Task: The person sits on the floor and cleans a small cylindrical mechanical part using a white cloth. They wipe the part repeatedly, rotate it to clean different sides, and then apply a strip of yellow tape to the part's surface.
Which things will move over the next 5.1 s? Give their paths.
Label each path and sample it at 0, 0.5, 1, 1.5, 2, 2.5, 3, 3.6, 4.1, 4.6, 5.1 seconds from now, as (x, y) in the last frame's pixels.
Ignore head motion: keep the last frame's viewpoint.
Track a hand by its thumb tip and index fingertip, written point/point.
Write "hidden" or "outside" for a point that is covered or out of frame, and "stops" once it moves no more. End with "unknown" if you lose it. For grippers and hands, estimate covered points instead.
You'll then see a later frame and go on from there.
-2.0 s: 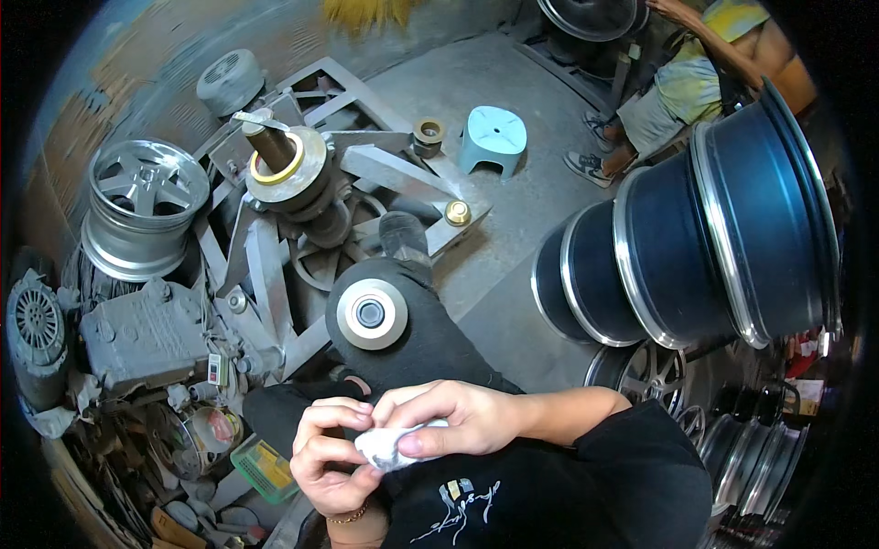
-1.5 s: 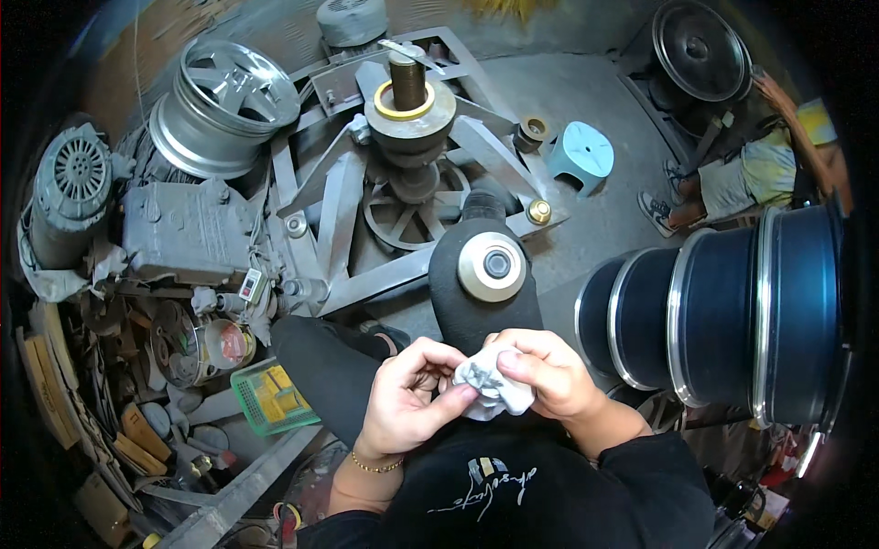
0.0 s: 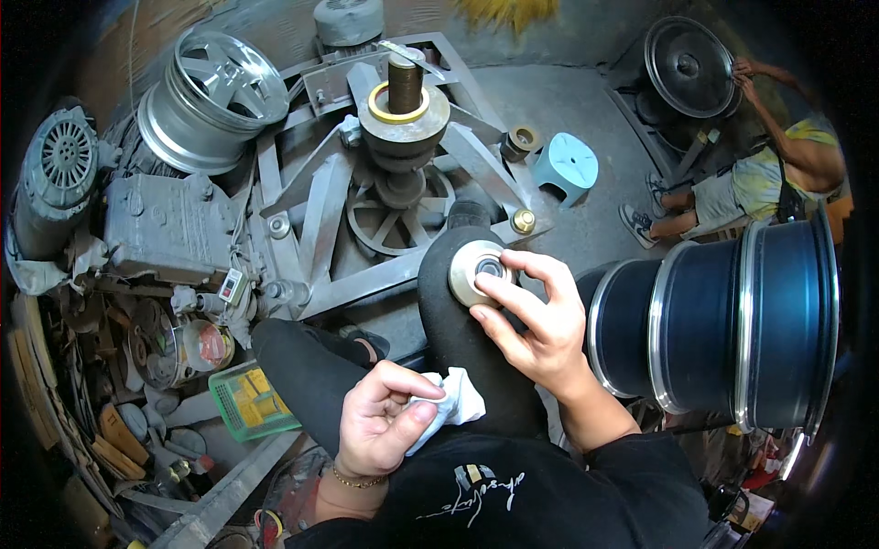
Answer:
white cloth: (450, 402) (449, 400) (450, 398) (431, 396) (438, 399) (445, 398) (446, 398) (440, 402) (433, 406) (433, 401) (455, 397)
left hand: (426, 412)/(427, 393) (427, 409)/(428, 391) (430, 404)/(433, 385) (397, 373)/(401, 353) (398, 377)/(388, 334) (412, 382)/(417, 349) (424, 391)/(414, 349) (419, 396)/(410, 357) (401, 394)/(406, 346) (386, 385)/(382, 332) (420, 412)/(410, 382)
right hand: (482, 311)/(488, 278) (476, 310)/(488, 262) (475, 313)/(505, 260) (445, 411)/(445, 346) (477, 384)/(452, 378) (478, 383)/(445, 359) (475, 374)/(447, 364) (473, 395)/(454, 372) (461, 423)/(429, 398) (464, 399)/(455, 391) (497, 368)/(481, 361)

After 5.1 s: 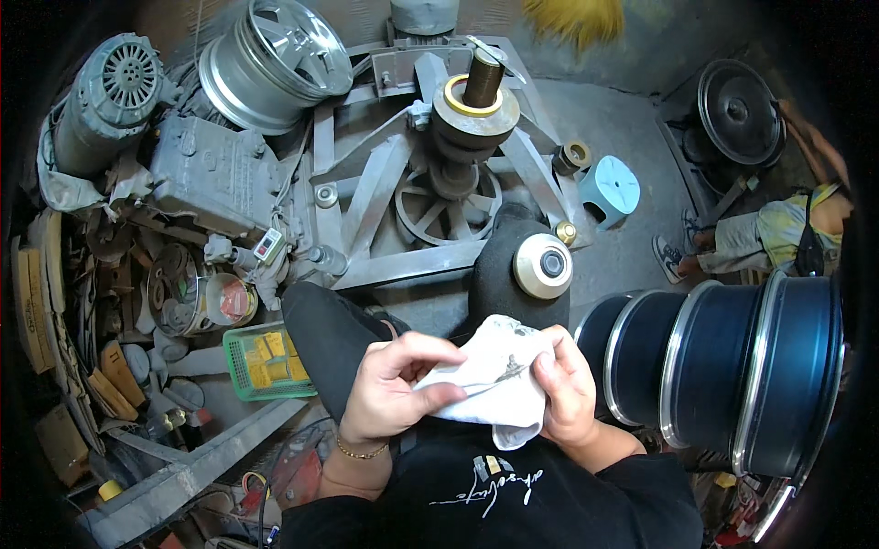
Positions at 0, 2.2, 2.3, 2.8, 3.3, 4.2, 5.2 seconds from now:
white cloth: (497, 377) (441, 406) (446, 427) (402, 363) (397, 360) (432, 378) (436, 370)
left hand: (464, 387)/(460, 355) (411, 419)/(405, 409) (427, 399)/(414, 386) (379, 334)/(359, 340) (375, 319)/(359, 343) (396, 309)/(414, 300) (325, 270)/(295, 266)
right hand: (539, 357)/(525, 348) (437, 343)/(415, 311) (403, 346)/(376, 322) (417, 359)/(400, 344) (428, 364)/(417, 347) (421, 342)/(418, 325) (421, 333)/(423, 324)

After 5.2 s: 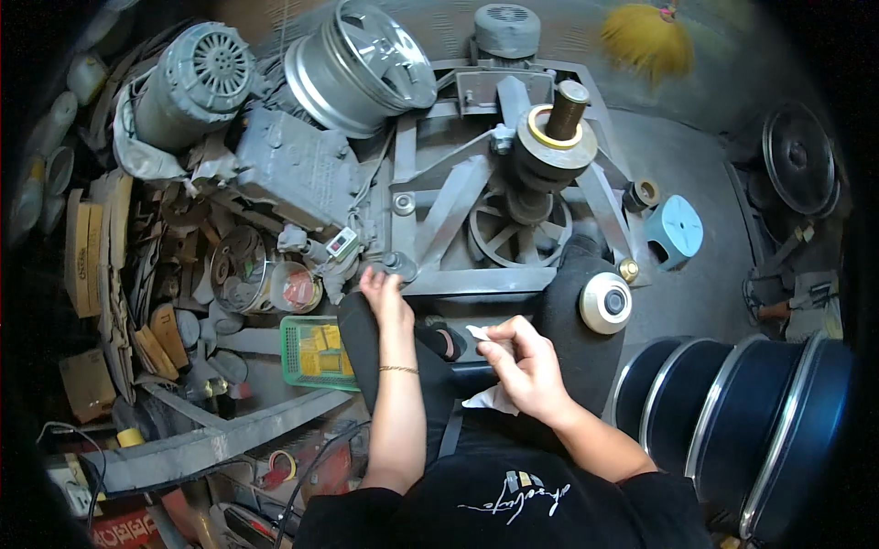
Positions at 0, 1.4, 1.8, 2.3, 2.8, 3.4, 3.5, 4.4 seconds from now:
white cloth: (492, 384) (493, 309) (489, 331) (485, 349) (521, 424) (538, 430) (521, 435) (513, 428)
clear plastic bottle: (397, 266) (431, 300) (415, 299) (410, 302) (420, 251) (411, 263) (407, 264) (416, 270)
left hand: (396, 275)/(367, 266) (442, 317)/(439, 263) (421, 317)/(426, 263) (411, 319)/(419, 274) (443, 268)/(420, 240) (428, 264)/(398, 254) (429, 265)/(397, 256) (451, 407)/(475, 359)
right hand: (484, 349)/(487, 340) (501, 323)/(497, 300) (496, 323)/(492, 302) (486, 323)/(482, 304) (530, 370)/(510, 350) (550, 402)/(540, 387) (533, 407)/(519, 389) (523, 405)/(509, 372)

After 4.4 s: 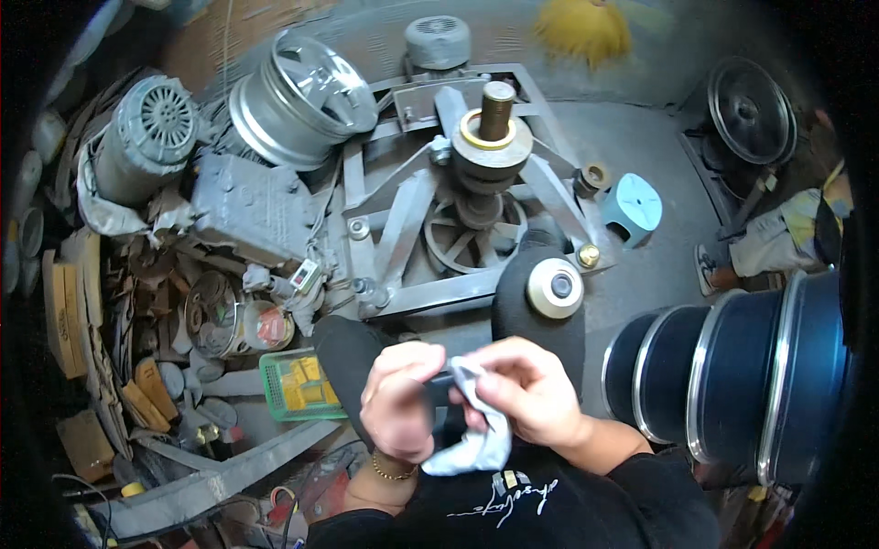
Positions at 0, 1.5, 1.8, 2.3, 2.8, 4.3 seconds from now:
white cloth: (479, 425) (460, 397) (453, 365) (486, 321) (500, 315) (504, 326)
round metal hub cap: (555, 288) (555, 288) (555, 288) (540, 301) stops
left hand: (412, 412)/(431, 365) (469, 400)/(470, 367) (453, 365)/(461, 345) (458, 344)/(489, 309) (476, 341)/(502, 308) (481, 361)/(501, 321)
right hand: (485, 403)/(466, 373) (497, 360)/(490, 352) (544, 344)/(575, 284) (518, 328)/(548, 267) (518, 326)/(541, 278) (519, 327)/(548, 287)

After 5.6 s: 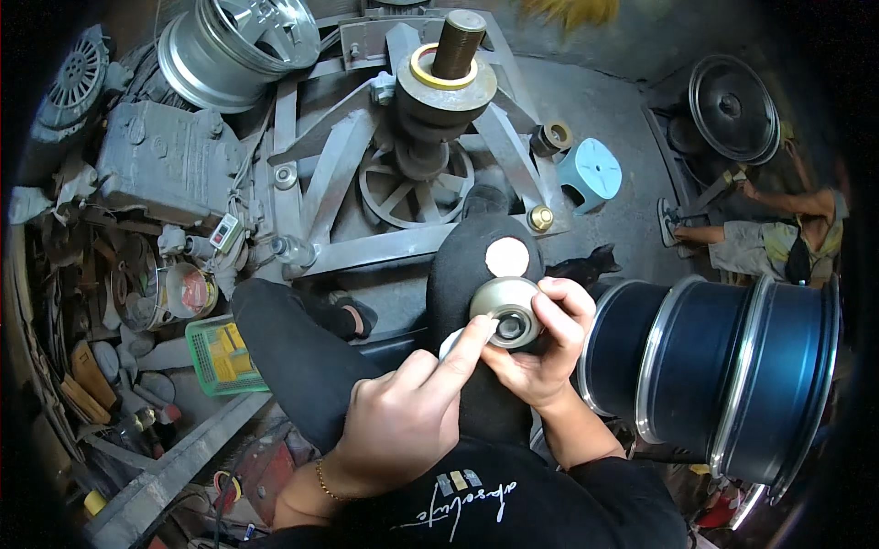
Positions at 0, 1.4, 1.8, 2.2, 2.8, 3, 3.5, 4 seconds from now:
white cloth: (450, 344) (446, 365) (436, 369) (438, 367) (440, 375) (438, 372) (433, 380) (434, 380)
round metal hub cap: (507, 313) (504, 337) (495, 341) (496, 342) (494, 347) (492, 347) stops
left hand: (444, 375)/(480, 325) (441, 397)/(473, 347) (430, 407)/(468, 352) (429, 407)/(473, 348) (442, 406)/(467, 352) (434, 409)/(470, 353) (434, 411)/(459, 358) (437, 411)/(460, 356)
right hand: (474, 333)/(533, 299) (487, 364)/(517, 308) (492, 360)/(506, 313) (490, 362)/(511, 313) (486, 366)/(506, 314) (491, 369)/(496, 321) (465, 365)/(507, 326) (483, 372)/(492, 324)

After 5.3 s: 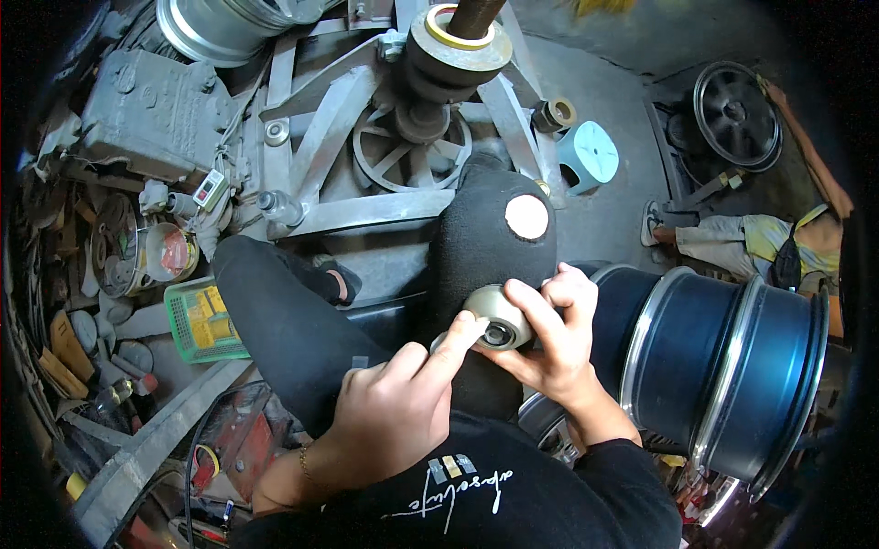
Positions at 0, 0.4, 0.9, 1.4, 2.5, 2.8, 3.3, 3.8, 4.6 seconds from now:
white cloth: (439, 343) (439, 344) (445, 355) (441, 351) (483, 348) (492, 353) (436, 350) (438, 346) (476, 335)
round metal hub cap: (497, 318) (500, 320) (505, 321) (502, 324) (514, 328) (514, 327) (497, 327) stops
left hand: (439, 379)/(470, 320) (437, 378)/(473, 318) (449, 389)/(470, 328) (442, 385)/(476, 328) (445, 391)/(472, 334) (445, 398)/(476, 341) (429, 384)/(461, 332) (423, 385)/(459, 325) (445, 380)/(469, 338)
right hand: (486, 347)/(511, 289) (466, 337)/(525, 288) (462, 336)/(533, 289) (495, 353)/(519, 288) (480, 357)/(530, 295) (475, 352)/(537, 294) (475, 347)/(511, 306) (471, 348)/(512, 303) (487, 352)/(514, 292)

